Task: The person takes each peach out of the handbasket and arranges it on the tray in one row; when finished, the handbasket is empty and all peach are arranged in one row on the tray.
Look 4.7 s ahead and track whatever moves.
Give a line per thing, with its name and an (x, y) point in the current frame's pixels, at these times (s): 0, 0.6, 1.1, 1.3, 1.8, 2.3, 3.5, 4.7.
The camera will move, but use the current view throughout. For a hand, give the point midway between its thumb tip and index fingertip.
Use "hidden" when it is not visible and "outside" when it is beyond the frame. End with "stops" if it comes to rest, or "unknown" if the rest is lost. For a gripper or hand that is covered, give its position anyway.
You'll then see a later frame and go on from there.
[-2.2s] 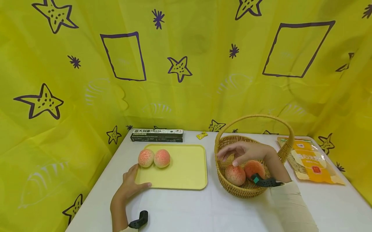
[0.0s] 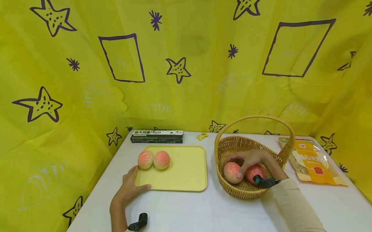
pink and cream peach: (233, 172) (233, 171) (232, 166) (232, 165) (232, 161) (230, 165) (193, 168) (184, 161)
right hand: (234, 171) (234, 170) (233, 166) (233, 164) (234, 160) (232, 164) (195, 167) (183, 160)

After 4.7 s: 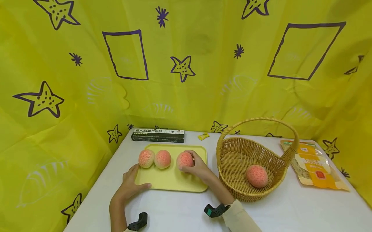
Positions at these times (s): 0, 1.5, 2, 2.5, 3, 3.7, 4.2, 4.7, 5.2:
right hand: (185, 160) (180, 158) (180, 158) (181, 158) (182, 160) (185, 159) (186, 157) (211, 166) (241, 161)

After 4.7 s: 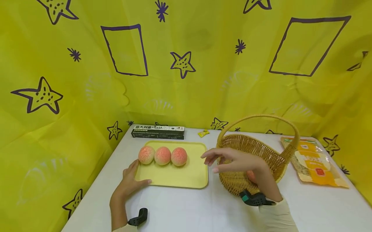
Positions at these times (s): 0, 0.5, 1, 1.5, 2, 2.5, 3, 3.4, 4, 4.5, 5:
pink peach: (253, 175) (253, 175) (253, 175) (253, 175) (257, 172) (258, 173) (255, 168) (256, 165) (254, 160) (254, 155) (252, 155)
right hand: (211, 163) (242, 158) (251, 160) (255, 164) (255, 169) (255, 172) (255, 166) (255, 162) (252, 156) stops

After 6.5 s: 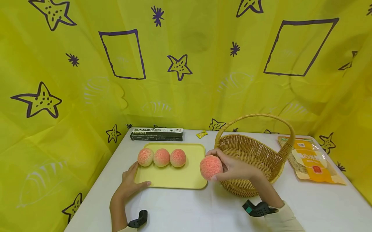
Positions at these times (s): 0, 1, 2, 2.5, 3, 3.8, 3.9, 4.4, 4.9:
pink peach: (211, 168) (195, 158) (195, 155) (194, 156) stops
right hand: (212, 168) (198, 156) (196, 152) (195, 155) stops

